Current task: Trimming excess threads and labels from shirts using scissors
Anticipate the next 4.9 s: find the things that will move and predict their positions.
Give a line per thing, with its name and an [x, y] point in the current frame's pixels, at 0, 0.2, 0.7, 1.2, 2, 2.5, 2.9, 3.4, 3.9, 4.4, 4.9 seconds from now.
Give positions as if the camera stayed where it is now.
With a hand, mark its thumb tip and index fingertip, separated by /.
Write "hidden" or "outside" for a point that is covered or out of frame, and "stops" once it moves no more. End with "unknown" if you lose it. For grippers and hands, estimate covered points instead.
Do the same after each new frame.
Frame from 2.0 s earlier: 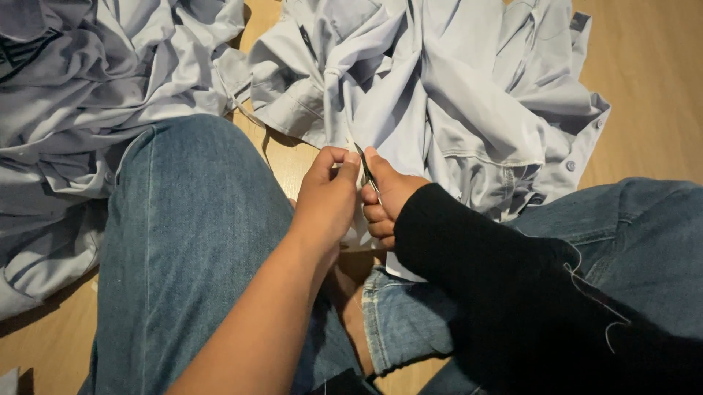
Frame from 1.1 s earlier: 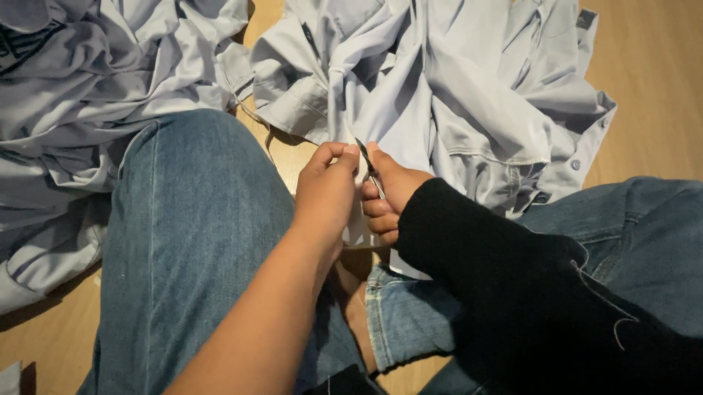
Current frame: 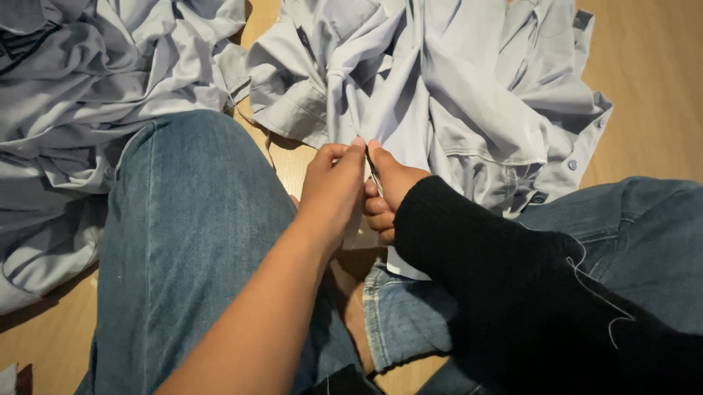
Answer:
white backing strip: [398, 264] [398, 264] [399, 264] [399, 264] [397, 257] [395, 256] [395, 256] [394, 256] [393, 254] [386, 241] [381, 238]
left hand: [367, 148]/[372, 159] [355, 152]/[364, 156] [353, 153]/[362, 157] [358, 159]/[369, 163] [356, 151]/[360, 152] [354, 150]/[359, 153] [360, 146]/[362, 150] [360, 149]/[361, 152] [360, 151]/[365, 156] [360, 156]/[364, 157] [353, 158]/[360, 155]

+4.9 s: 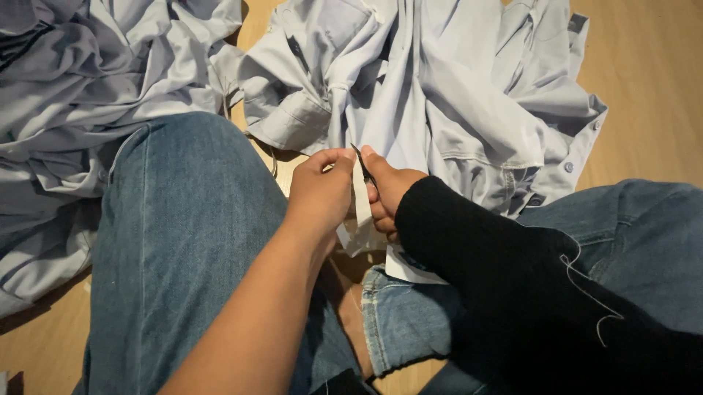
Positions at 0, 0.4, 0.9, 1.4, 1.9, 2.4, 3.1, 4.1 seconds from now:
small metal thread snips: [365, 169] [365, 169] [370, 169] [366, 171] [370, 171] [373, 166] [371, 169] [386, 172]
right hand: [367, 148]/[369, 198] [366, 147]/[370, 198] [369, 142]/[375, 192] [359, 152]/[384, 196] [366, 149]/[381, 194] [368, 141]/[383, 189] [363, 147]/[388, 194] [381, 145]/[397, 195]

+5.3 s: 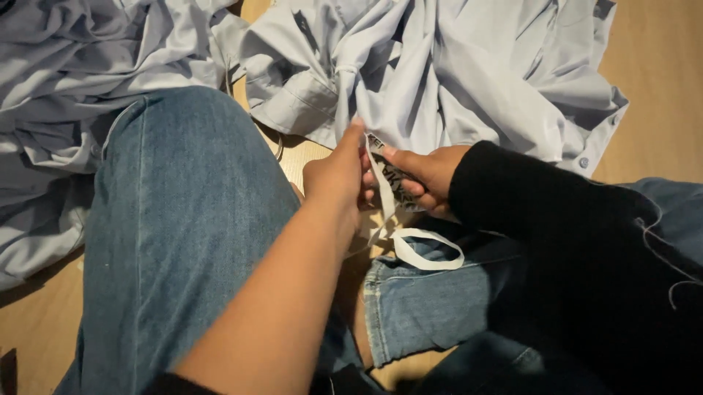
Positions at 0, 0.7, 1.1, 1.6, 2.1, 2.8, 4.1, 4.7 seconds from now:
small metal thread snips: [393, 165] [410, 151] [387, 139] [384, 137] [386, 136] [378, 143] [381, 138] [384, 138]
left hand: [361, 132]/[371, 158] [362, 110]/[355, 117] [366, 115]/[356, 112] [368, 124]/[357, 120] [370, 128]/[360, 120] [363, 133]/[349, 131] [360, 141]/[355, 134] [355, 134]/[365, 145]
right hand: [383, 154]/[418, 192] [399, 129]/[434, 180] [374, 118]/[406, 171] [367, 120]/[404, 164] [369, 115]/[407, 157] [364, 126]/[401, 171] [367, 125]/[406, 159] [371, 127]/[408, 160]

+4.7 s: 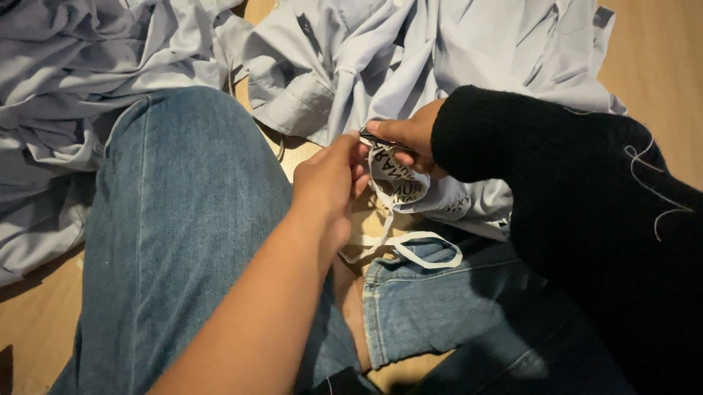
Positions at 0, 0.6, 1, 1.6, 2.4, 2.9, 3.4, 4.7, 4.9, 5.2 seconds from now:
small metal thread snips: [384, 142] [380, 140] [383, 138] [386, 142] [388, 145] [387, 138] [403, 141] [409, 168] [414, 175] [415, 170]
pale blue shirt with lettering: [431, 79] [428, 73] [410, 70] [416, 73] [423, 74] [424, 71] [431, 77] [445, 80] [445, 78] [451, 84]
white backing strip: [388, 238] [387, 237] [385, 238] [387, 238] [388, 240] [388, 234] [388, 233] [384, 229] [370, 224] [363, 223]
left hand: [357, 138]/[366, 149] [356, 149]/[365, 152] [353, 145]/[366, 150] [356, 154]/[368, 159] [361, 151]/[373, 154] [360, 150]/[366, 159] [359, 140]/[361, 139] [362, 132]/[360, 133] [353, 128]/[359, 128] [348, 127]/[357, 132]
right hand: [372, 131]/[409, 164] [367, 134]/[410, 161] [360, 125]/[411, 144] [366, 136]/[414, 154] [370, 132]/[413, 162] [370, 129]/[414, 155] [388, 127]/[431, 165] [405, 151]/[434, 213] [406, 152]/[423, 217] [420, 141]/[402, 211]

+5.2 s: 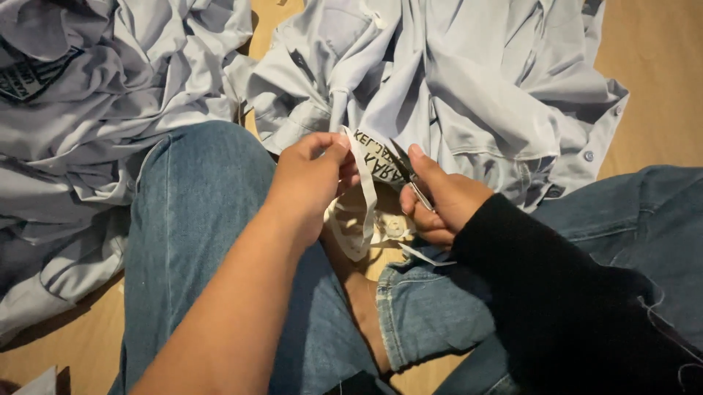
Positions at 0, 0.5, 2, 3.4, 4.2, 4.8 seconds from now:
small metal thread snips: [409, 173] [384, 192] [369, 177] [370, 167] [378, 160] [379, 159]
white backing strip: [366, 228] [359, 242] [341, 227] [345, 222] stops
left hand: [342, 141]/[352, 145] [363, 131]/[352, 146] [349, 141]/[350, 142] [343, 139]/[344, 136] [347, 142]/[352, 143] [347, 144]/[358, 149]
right hand: [409, 146]/[402, 214] [381, 171]/[374, 230] [390, 154]/[350, 208] [375, 137]/[371, 203] [370, 135]/[392, 192] [366, 134]/[395, 185]

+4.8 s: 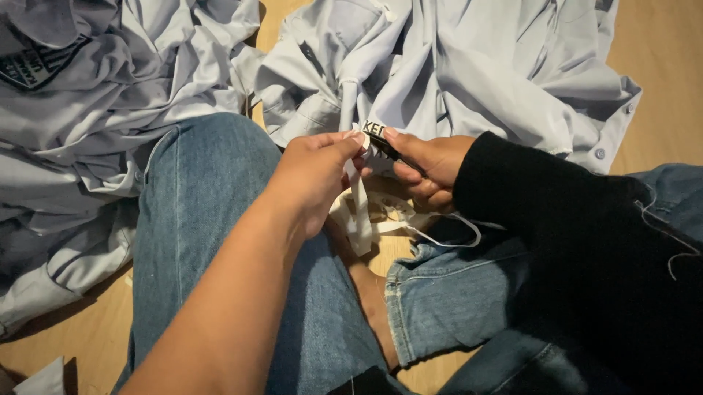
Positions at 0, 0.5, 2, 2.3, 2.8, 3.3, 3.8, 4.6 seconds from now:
small metal thread snips: [393, 153] [395, 148] [468, 157] [541, 134] [466, 171] [554, 117] [471, 153] [487, 172]
pale blue shirt with lettering: [439, 88] [439, 88] [451, 95] [446, 91] [455, 87] [431, 106] [428, 110] [430, 120]
white backing strip: [362, 217] [361, 215] [422, 241] [422, 241] hidden hidden hidden hidden
left hand: [362, 136]/[372, 142] [354, 137]/[363, 143] [388, 215]/[391, 191] [329, 155]/[316, 135] [413, 113]/[399, 148] [362, 148]/[336, 134] [448, 175]/[438, 155] [468, 158]/[455, 128]
right hand: [381, 126]/[410, 179] [387, 124]/[413, 172] [430, 175]/[437, 180] [521, 132]/[498, 152] [446, 170]/[433, 184] [527, 140]/[522, 129] [461, 169]/[449, 172] [468, 184]/[459, 183]

